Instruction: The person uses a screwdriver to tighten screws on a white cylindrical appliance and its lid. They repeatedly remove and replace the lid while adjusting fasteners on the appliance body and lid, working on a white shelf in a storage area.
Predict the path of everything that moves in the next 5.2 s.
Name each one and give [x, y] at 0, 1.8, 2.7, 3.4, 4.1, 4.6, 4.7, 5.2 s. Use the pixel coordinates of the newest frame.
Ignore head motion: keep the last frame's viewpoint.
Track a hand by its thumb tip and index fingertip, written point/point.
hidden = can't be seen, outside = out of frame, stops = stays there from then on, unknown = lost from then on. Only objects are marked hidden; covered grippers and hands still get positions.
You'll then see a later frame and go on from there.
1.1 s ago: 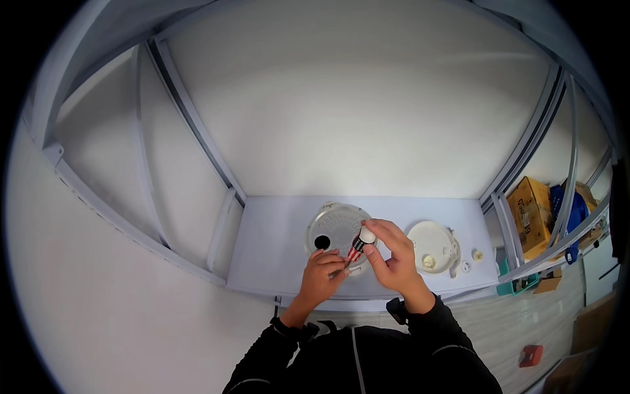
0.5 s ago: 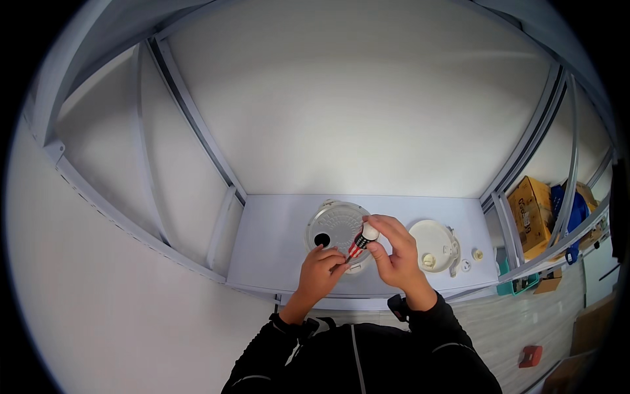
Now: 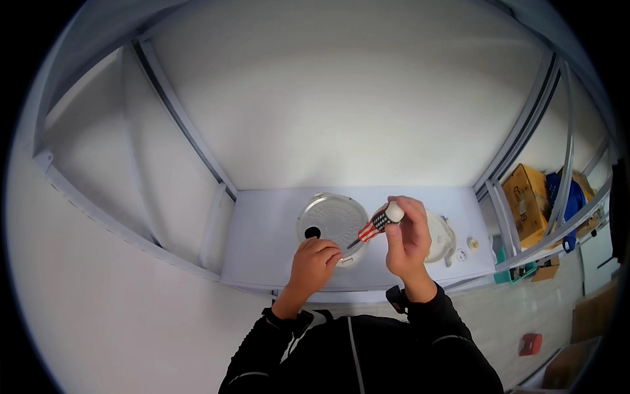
flag-patterned screwdriver: [375, 226] [385, 226] [361, 237] [355, 241] [348, 245] [351, 243] [350, 245] [350, 249]
round metal inner lid: [332, 226] [346, 225] stops
white cylindrical rice cooker body: [333, 232] [346, 233] stops
left hand: [341, 256]/[338, 252] [318, 258]/[326, 254] [346, 263]/[345, 256] [346, 264]/[346, 257] stops
right hand: [386, 226]/[394, 201] [390, 225]/[396, 204] [364, 239]/[368, 212] [355, 246]/[354, 221] [348, 251]/[344, 226] [354, 245]/[348, 224] [352, 248]/[346, 228] [350, 253]/[345, 232]

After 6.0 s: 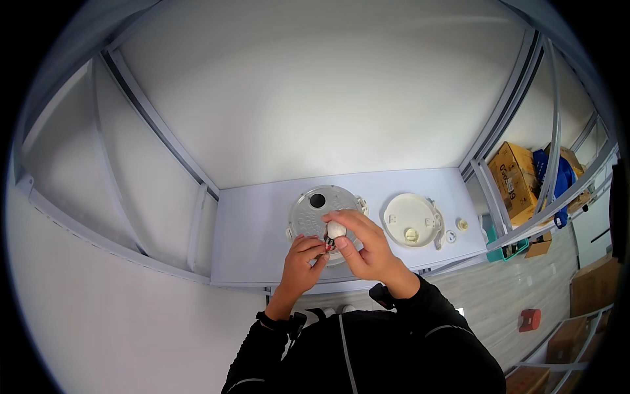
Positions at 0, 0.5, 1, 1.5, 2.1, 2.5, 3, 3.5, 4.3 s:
flag-patterned screwdriver: [331, 239] [328, 241] [329, 240] [331, 235] [331, 229] [333, 231] [335, 228] [336, 231] [357, 220]
right hand: [333, 245]/[326, 218] [325, 251]/[321, 222] [329, 249]/[326, 219] [328, 245]/[326, 216] [334, 236]/[330, 210] [330, 242]/[332, 207] [338, 234]/[336, 200] [337, 236]/[336, 205] [359, 224]/[369, 192]

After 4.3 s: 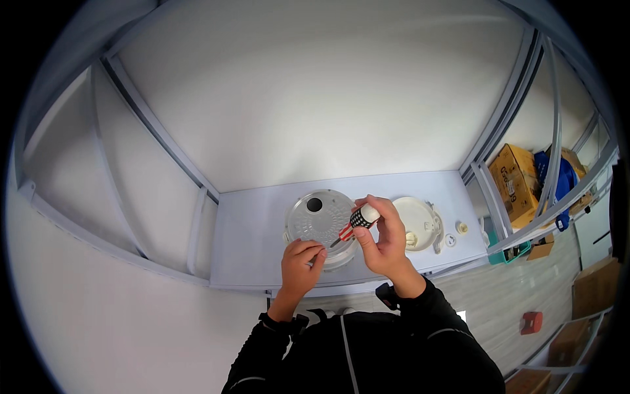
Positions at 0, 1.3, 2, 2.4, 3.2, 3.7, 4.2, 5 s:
flag-patterned screwdriver: [352, 226] [367, 221] [350, 231] [347, 234] [346, 237] stops
left hand: [323, 252]/[322, 249] [343, 257]/[346, 251] [334, 258]/[333, 253] stops
right hand: [354, 230]/[365, 198] [367, 224]/[379, 196] [353, 236]/[360, 207] [346, 242]/[352, 212] [344, 244]/[351, 215] [343, 247]/[350, 217] [339, 251]/[343, 220] [336, 251]/[345, 218]

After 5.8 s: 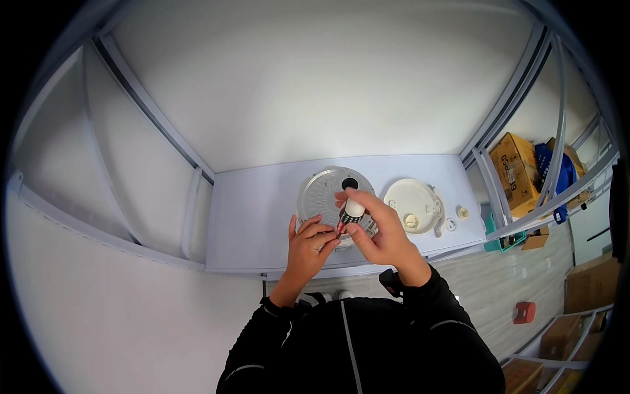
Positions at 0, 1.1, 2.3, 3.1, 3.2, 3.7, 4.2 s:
right hand: [346, 227]/[344, 193] [355, 221]/[349, 198] [350, 222]/[349, 199] [355, 218]/[350, 196] [354, 219]/[348, 197] [347, 229]/[344, 200] [347, 220]/[346, 193]

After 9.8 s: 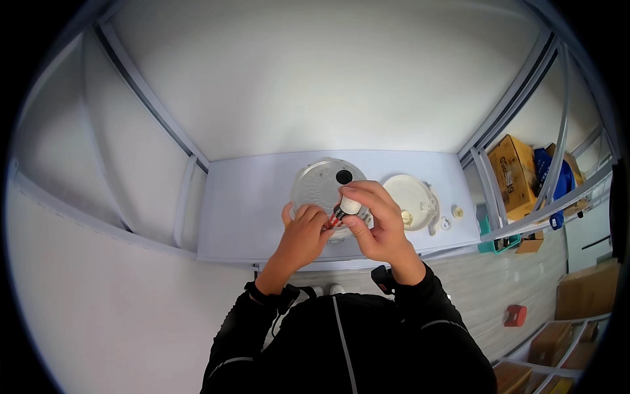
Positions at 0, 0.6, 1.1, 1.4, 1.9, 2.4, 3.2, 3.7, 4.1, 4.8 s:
flag-patterned screwdriver: [340, 214] [351, 210] [380, 206] [397, 212] [377, 213] [337, 213] [332, 213] [401, 226] [393, 234] [373, 235]
round metal inner lid: [330, 193] [330, 193] [330, 193] [330, 193] [331, 197] [290, 204] [281, 202] [362, 204] [362, 218] [347, 221]
white cylindrical rice cooker body: [330, 201] [330, 201] [330, 201] [330, 201] [329, 206] [292, 212] [260, 215] stops
left hand: [330, 232]/[325, 228] [329, 230]/[326, 223] [332, 227]/[334, 225] [315, 217]/[312, 211] [297, 208]/[288, 192] [265, 223]/[251, 208] [262, 223]/[237, 209] [339, 231]/[318, 201] [342, 240]/[324, 217] [334, 241]/[313, 225]
right hand: [343, 219]/[343, 192] [357, 214]/[361, 185] [390, 207]/[401, 183] [396, 201]/[392, 183] [364, 209]/[371, 194] [322, 216]/[328, 194] [314, 217]/[318, 190] [386, 227]/[400, 207] [381, 235]/[393, 216] [366, 239]/[378, 216]

